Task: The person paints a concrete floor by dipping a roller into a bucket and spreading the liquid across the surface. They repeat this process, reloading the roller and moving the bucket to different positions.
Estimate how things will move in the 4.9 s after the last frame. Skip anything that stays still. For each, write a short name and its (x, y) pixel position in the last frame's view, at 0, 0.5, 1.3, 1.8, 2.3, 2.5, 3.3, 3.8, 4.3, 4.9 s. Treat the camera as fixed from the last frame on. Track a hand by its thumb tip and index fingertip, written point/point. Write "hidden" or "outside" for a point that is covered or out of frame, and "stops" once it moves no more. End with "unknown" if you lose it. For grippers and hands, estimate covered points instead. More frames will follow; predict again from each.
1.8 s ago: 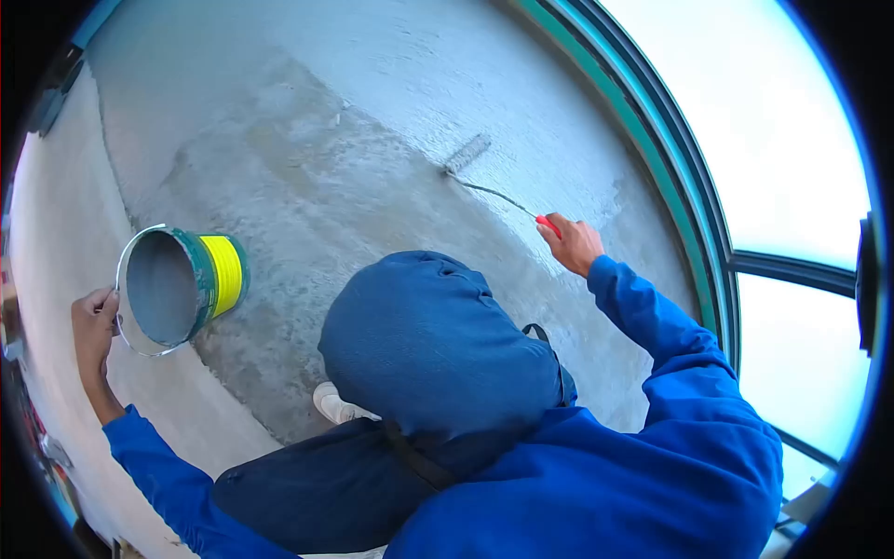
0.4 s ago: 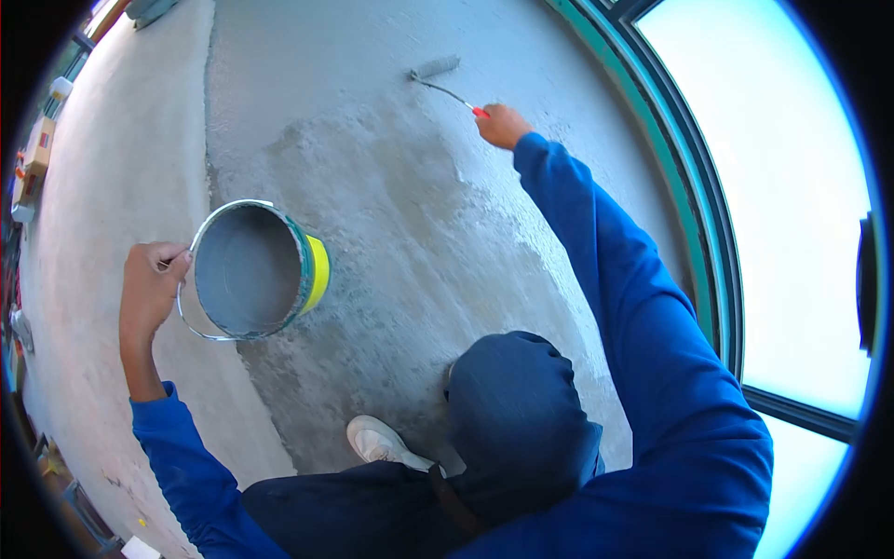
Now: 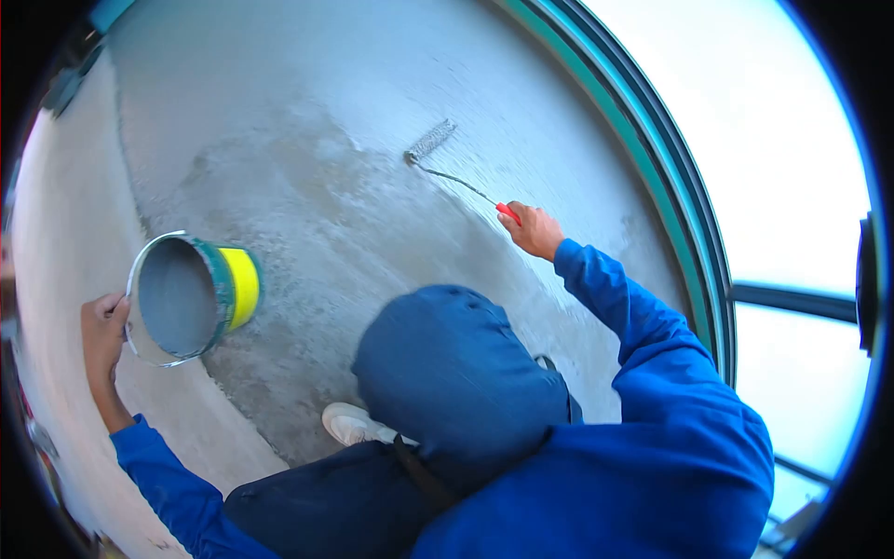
paint roller with red handle: (461, 182) (581, 313) (519, 198) (382, 72) (348, 56) (414, 113) (598, 317) (496, 147) (357, 64) (165, 341)
green bucket with yellow label: (193, 296) (198, 299) (197, 295) (192, 289) (190, 289) (194, 293) (204, 294) (204, 289) (185, 299) (173, 313)
right hand: (503, 215)/(508, 213) (614, 347)/(618, 348) (558, 228)/(565, 233) (417, 91)/(431, 95) (381, 67)/(388, 68) (464, 140)/(465, 138) (635, 345)/(635, 339) (539, 182)/(541, 181) (428, 80)/(436, 79) (173, 315)/(175, 290)

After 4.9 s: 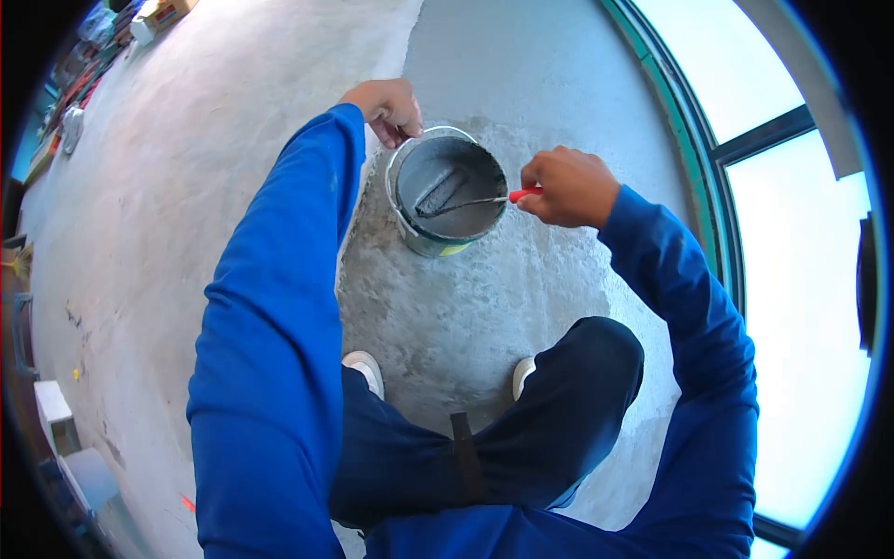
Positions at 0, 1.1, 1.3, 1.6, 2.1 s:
paint roller with red handle: (474, 203) (586, 264) (601, 271) (604, 276) (601, 410)
right hand: (529, 202)/(538, 193) (615, 335)/(624, 324) (612, 321)/(616, 316) (612, 319)/(614, 315) (608, 450)/(611, 445)

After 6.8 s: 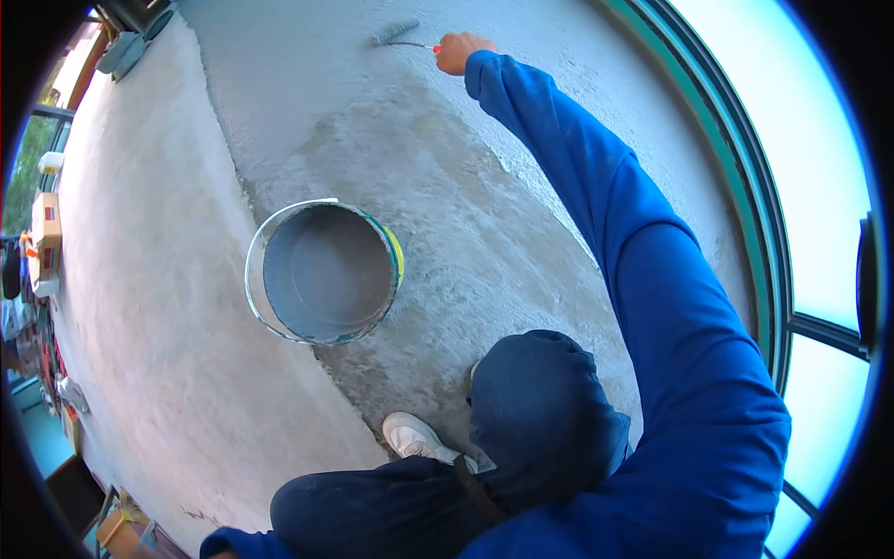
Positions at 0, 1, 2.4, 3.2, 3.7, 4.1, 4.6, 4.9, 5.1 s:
paint roller with red handle: hidden (636, 320) (540, 113) (413, 32) (596, 192) (667, 327) (663, 326) (612, 217) (566, 163)

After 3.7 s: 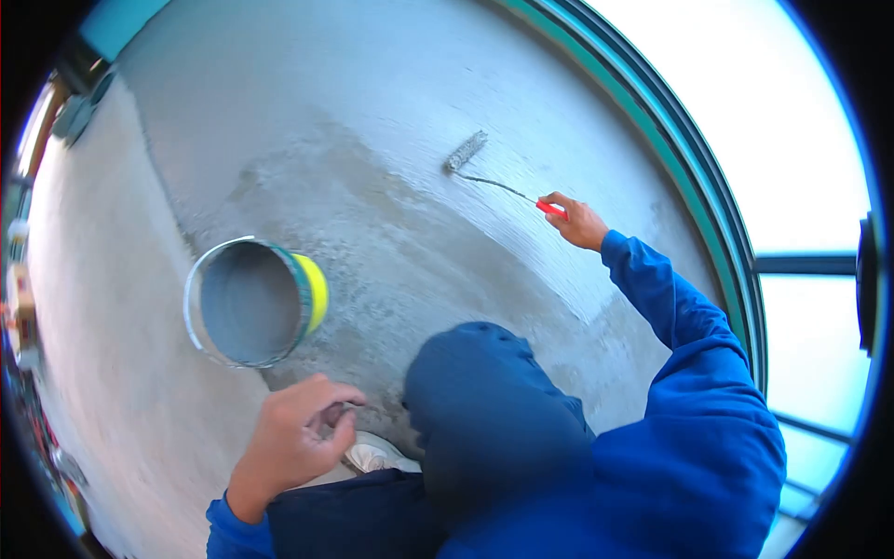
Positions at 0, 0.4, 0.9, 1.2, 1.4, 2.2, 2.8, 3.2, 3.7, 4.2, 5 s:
paint roller with red handle: (497, 184) (609, 300) (602, 300) (519, 204) (462, 163) (335, 58) (579, 240) (639, 325) (527, 165) (326, 58) (331, 91)
left hand: (347, 422)/(356, 404) (365, 421)/(378, 408) (365, 419)/(378, 409) (355, 425)/(366, 411) (348, 420)/(356, 406) (314, 407)/(317, 390) (365, 412)/(378, 400) (378, 414)/(390, 404) (323, 474)/(328, 462) (262, 443)/(262, 428) (270, 450)/(270, 435)
right hand: (548, 217)/(543, 203) (644, 339)/(642, 326) (641, 337)/(638, 323) (569, 238)/(563, 224) (516, 192)/(510, 179) (372, 66)/(373, 63) (624, 276)/(620, 265) (670, 357)/(670, 346) (579, 194)/(574, 184) (368, 67)/(362, 56) (381, 114)/(374, 100)

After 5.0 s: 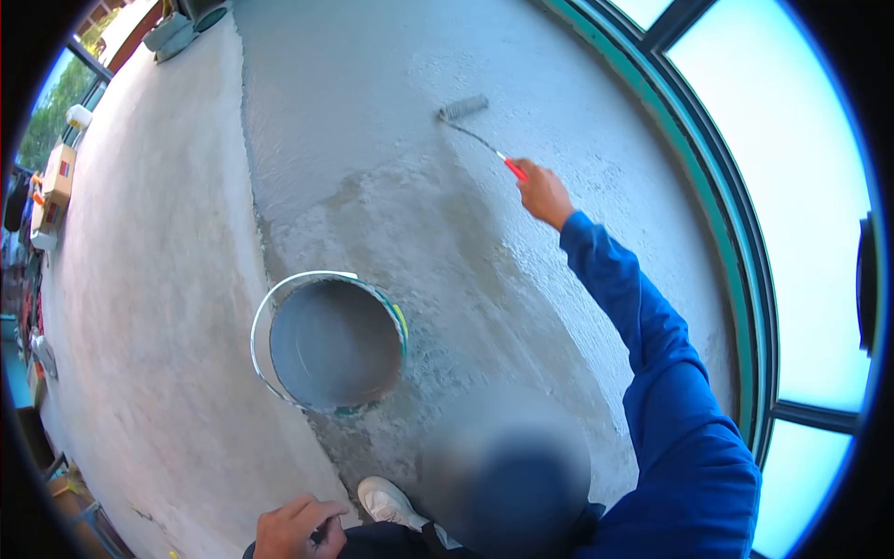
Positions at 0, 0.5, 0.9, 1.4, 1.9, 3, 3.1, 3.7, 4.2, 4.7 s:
paint roller with red handle: (476, 137) (594, 354) (633, 466) (595, 345) (362, 438) (528, 393) (539, 363) (557, 377) (607, 467) (590, 417)
left hand: (337, 521)/(344, 511) (378, 549)/(393, 544) (243, 398)/(245, 382) (236, 317)/(235, 322) (201, 360)/(198, 360) (203, 344)/(204, 347) (196, 352)/(197, 353) (189, 362)/(192, 365) (198, 360)/(199, 361) (200, 362)/(200, 363)
right hand: (520, 184)/(516, 165) (628, 407)/(628, 386) (652, 508)/(656, 492) (639, 394)/(637, 375) (474, 447)/(445, 428) (603, 449)/(611, 430) (599, 419)/(606, 401) (591, 424)/(595, 409) (627, 507)/(633, 494) (616, 464)/(622, 450)

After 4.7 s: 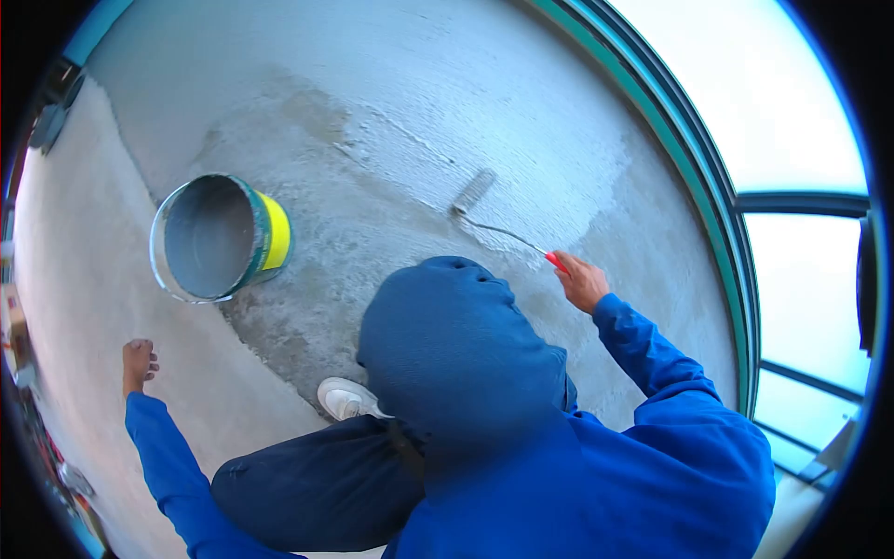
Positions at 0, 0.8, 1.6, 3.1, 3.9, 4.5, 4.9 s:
paint roller with red handle: (501, 231) (265, 84) (360, 154) (383, 160) (229, 70) (375, 154) (524, 260)
left hand: (148, 342)/(151, 345) (135, 227)/(153, 234) (167, 209)/(178, 206) (162, 218)/(175, 211) (153, 215)/(169, 207) (159, 219)/(174, 210) (163, 216)/(178, 207)
right hand: (558, 272)/(556, 254) (313, 91)/(317, 85) (417, 181)/(417, 166) (440, 195)/(444, 186) (258, 69)/(257, 64) (439, 181)/(427, 164) (581, 295)/(571, 276)

